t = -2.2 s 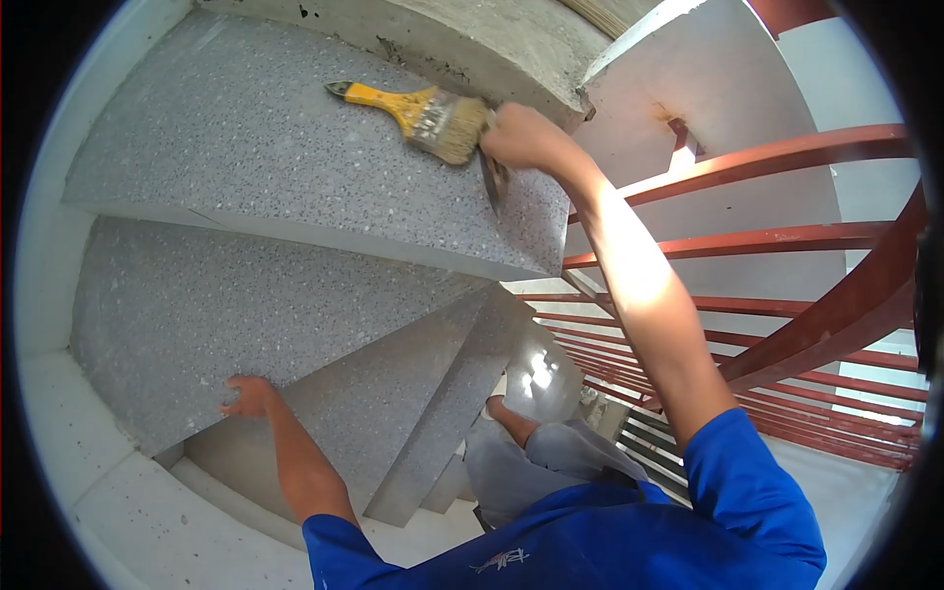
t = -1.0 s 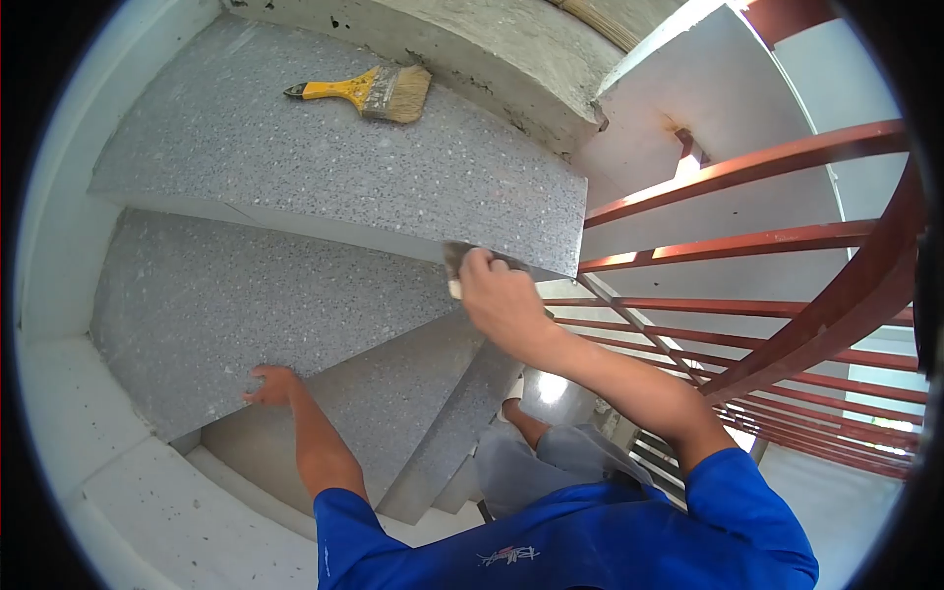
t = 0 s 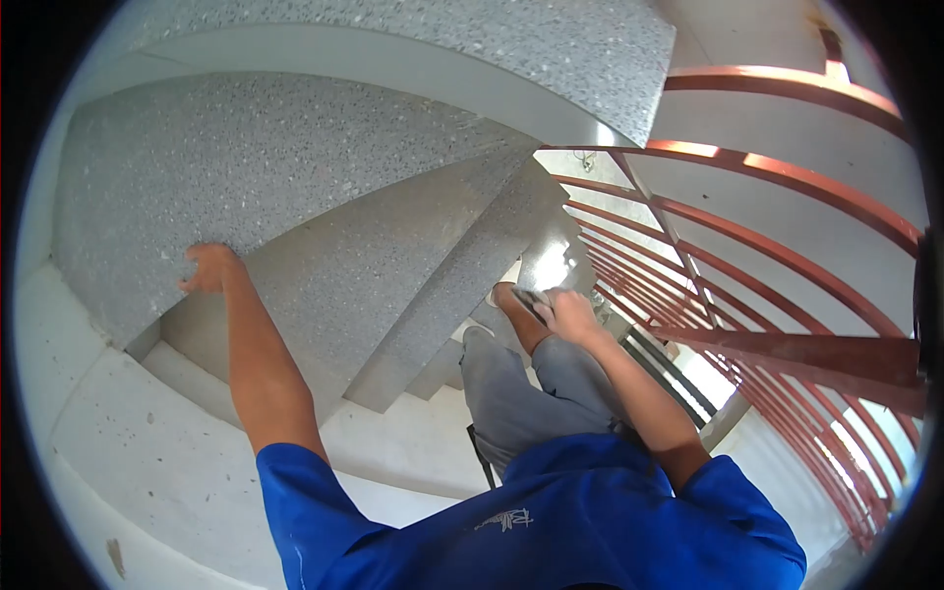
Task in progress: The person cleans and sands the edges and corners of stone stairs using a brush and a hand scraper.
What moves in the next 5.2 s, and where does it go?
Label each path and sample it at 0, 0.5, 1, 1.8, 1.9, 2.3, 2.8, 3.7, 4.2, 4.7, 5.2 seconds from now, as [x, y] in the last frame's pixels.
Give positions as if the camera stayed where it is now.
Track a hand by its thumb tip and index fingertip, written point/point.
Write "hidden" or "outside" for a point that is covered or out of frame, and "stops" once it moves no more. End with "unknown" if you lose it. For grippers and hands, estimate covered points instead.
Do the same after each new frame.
wide metal hand scraper: [533, 301] [537, 174] [530, 163] [515, 170] [478, 195] [490, 177] [468, 186] [560, 160] [513, 190] [524, 201] [529, 230]
left hand: [191, 249]/[184, 286] [192, 248]/[184, 287] [194, 246]/[185, 288] [193, 248]/[184, 291] [193, 249]/[183, 289] [198, 253]/[178, 270] [209, 260]/[200, 246] [189, 245]/[173, 267] [195, 246]/[190, 284] [188, 244]/[174, 266] [189, 244]/[173, 263]
right hand: [539, 305]/[547, 301] [547, 170]/[547, 166] [538, 157]/[540, 159] [521, 165]/[524, 163] [501, 185]/[506, 182] [514, 163]/[516, 160] [480, 176]/[485, 180] [563, 165]/[570, 169] [523, 191]/[526, 190] [540, 195]/[533, 181] [542, 228]/[536, 219]

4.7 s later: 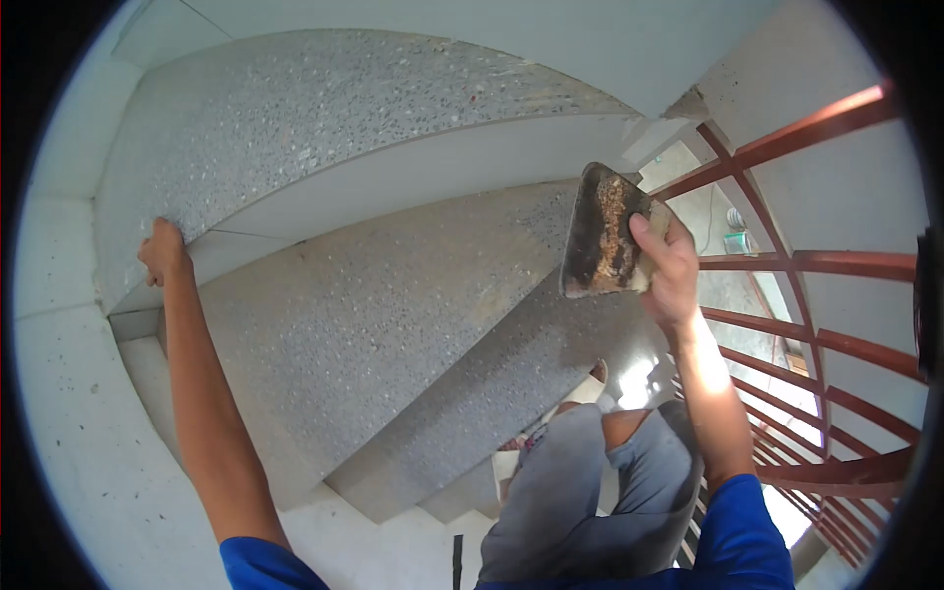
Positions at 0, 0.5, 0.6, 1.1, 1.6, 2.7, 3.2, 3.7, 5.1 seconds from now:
wide metal hand scraper: [611, 233] [619, 288] [619, 295] [624, 289] [488, 246] [760, 194] [715, 128] [707, 117] [702, 146]
left hand: [164, 221]/[151, 244] [161, 220]/[146, 237] [159, 218]/[145, 235] [192, 187]/[180, 180] [485, 245]/[445, 216] [550, 198]/[531, 116] [299, 106]/[268, 83] [298, 107]/[268, 88] [297, 104]/[272, 90]
right hand: [641, 217]/[627, 202] [643, 282]/[631, 269] [644, 290]/[633, 279] [654, 283]/[641, 254] [537, 433]/[540, 385] [752, 236]/[754, 195] [745, 170]/[741, 164] [737, 156]/[731, 142] [719, 158]/[724, 149]

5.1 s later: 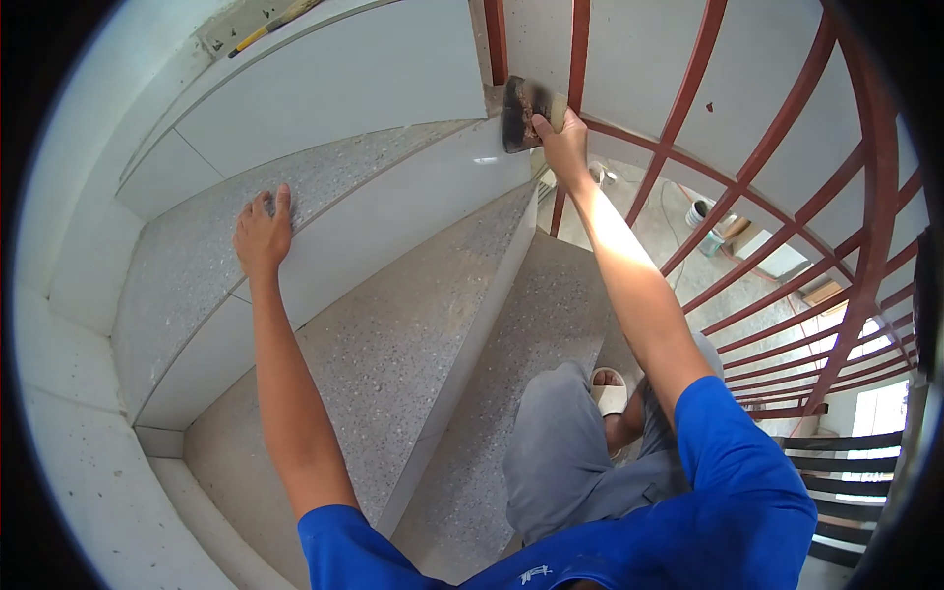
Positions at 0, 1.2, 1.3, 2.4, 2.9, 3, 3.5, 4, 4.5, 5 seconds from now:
wide metal hand scraper: [528, 115] [530, 109] [572, 90] [526, 95] [535, 84] [515, 90] [518, 95] [513, 104] [536, 58] [490, 37]
right hand: [540, 113]/[545, 108] [541, 109]/[550, 106] [554, 100]/[564, 101] [536, 86]/[539, 79] [531, 74]/[541, 73] [530, 84]/[530, 74] [537, 85]/[536, 82] [536, 94]/[534, 90] [547, 64]/[560, 57] [512, 53]/[517, 54]

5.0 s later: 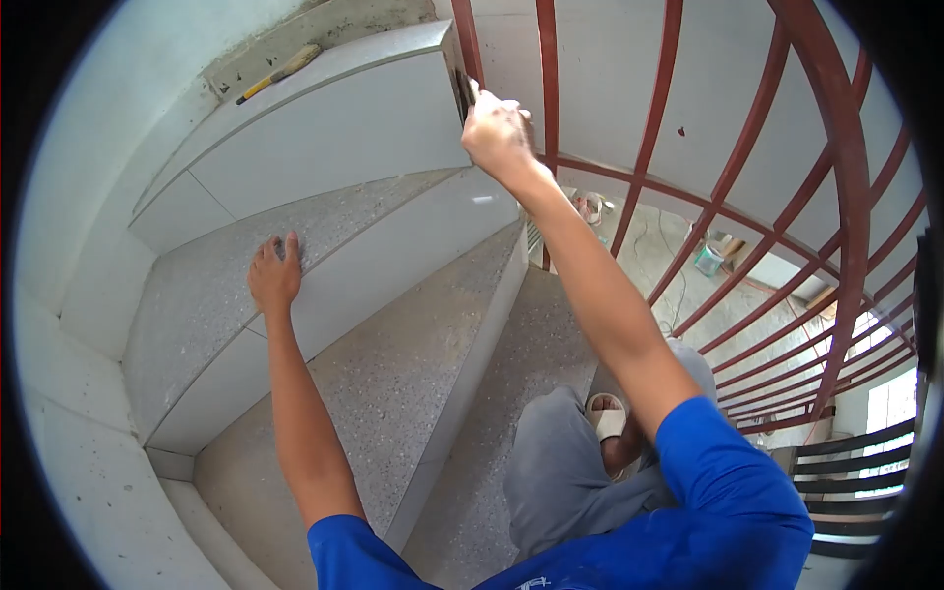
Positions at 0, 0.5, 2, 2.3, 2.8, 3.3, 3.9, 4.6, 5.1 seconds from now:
wide metal hand scraper: [466, 94] [514, 119] [434, 225] [459, 199] [487, 208] [485, 185] [501, 202] [483, 189] [496, 195]
right hand: [486, 108]/[491, 108] [526, 120]/[520, 102] [446, 249]/[442, 224] [455, 226]/[460, 200] [487, 202]/[489, 202] [484, 190]/[485, 188] [490, 202]/[490, 201] [483, 202]/[493, 194] [506, 187]/[503, 183]

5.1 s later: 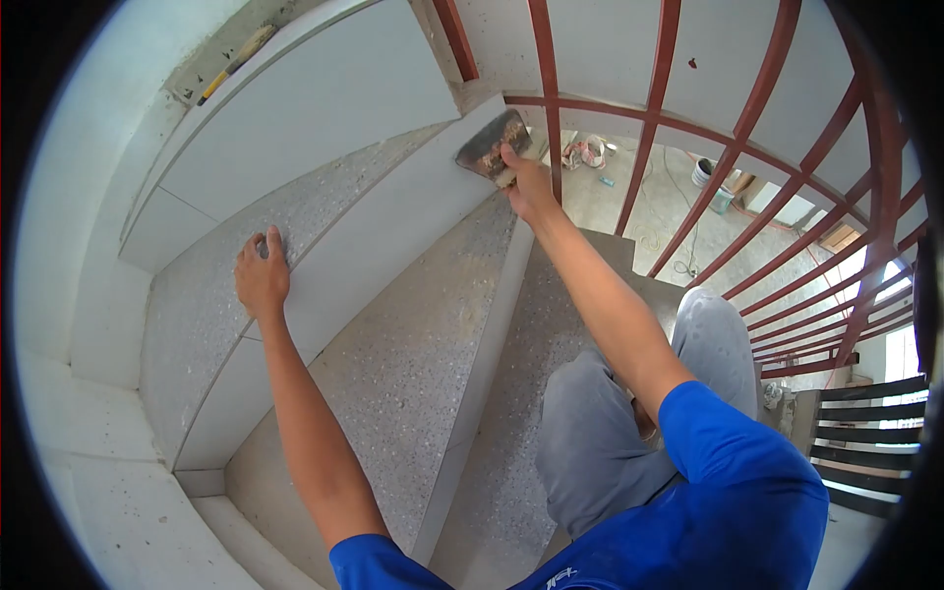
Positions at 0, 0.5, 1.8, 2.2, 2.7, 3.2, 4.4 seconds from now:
wide metal hand scraper: [494, 147] [515, 143] [392, 189] [463, 165] [448, 201] [459, 213] [478, 217]
right hand: [504, 137]/[501, 133] [489, 154]/[500, 150] [408, 209]/[412, 186] [480, 176]/[457, 161] [470, 193]/[465, 191] [483, 210]/[478, 209] [480, 215]/[483, 207]

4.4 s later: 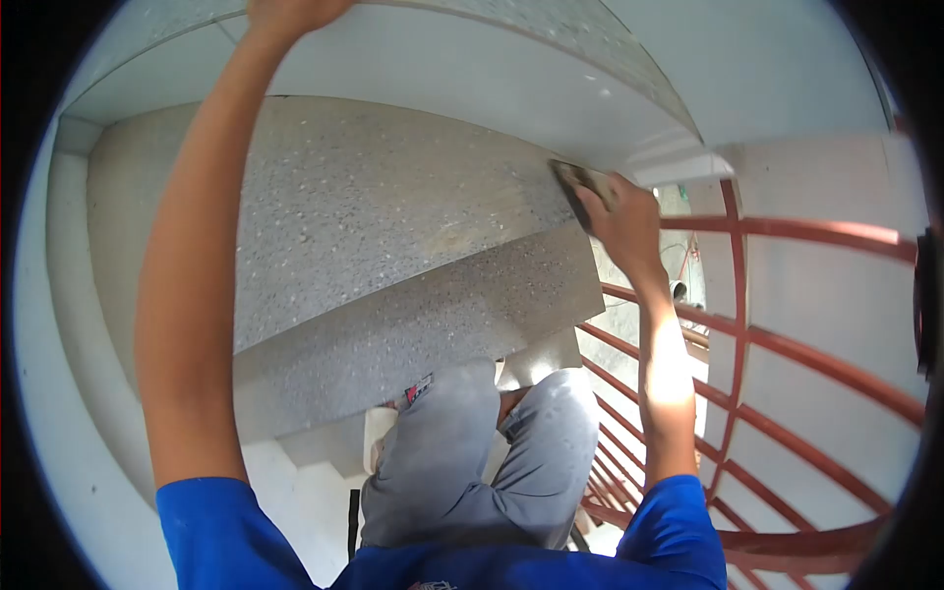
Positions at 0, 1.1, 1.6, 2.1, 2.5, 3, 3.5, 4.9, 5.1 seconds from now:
wide metal hand scraper: [578, 190] [482, 237] [482, 282] [468, 265] [471, 272] [494, 254] [517, 245] [475, 276] [469, 281]
left hand: outside outside [453, 264]/[463, 304] [441, 253]/[454, 291] [444, 253]/[453, 291] [470, 239]/[484, 270] [494, 238]/[499, 284] [450, 264]/[464, 307] [440, 264]/[448, 310]
right hand: [583, 194]/[592, 190] [483, 230]/[492, 235] [495, 266]/[493, 267] [487, 246]/[485, 255] [487, 249]/[490, 256] [514, 239]/[511, 247] [533, 230]/[533, 234] [489, 264]/[491, 263] [478, 272]/[481, 271]

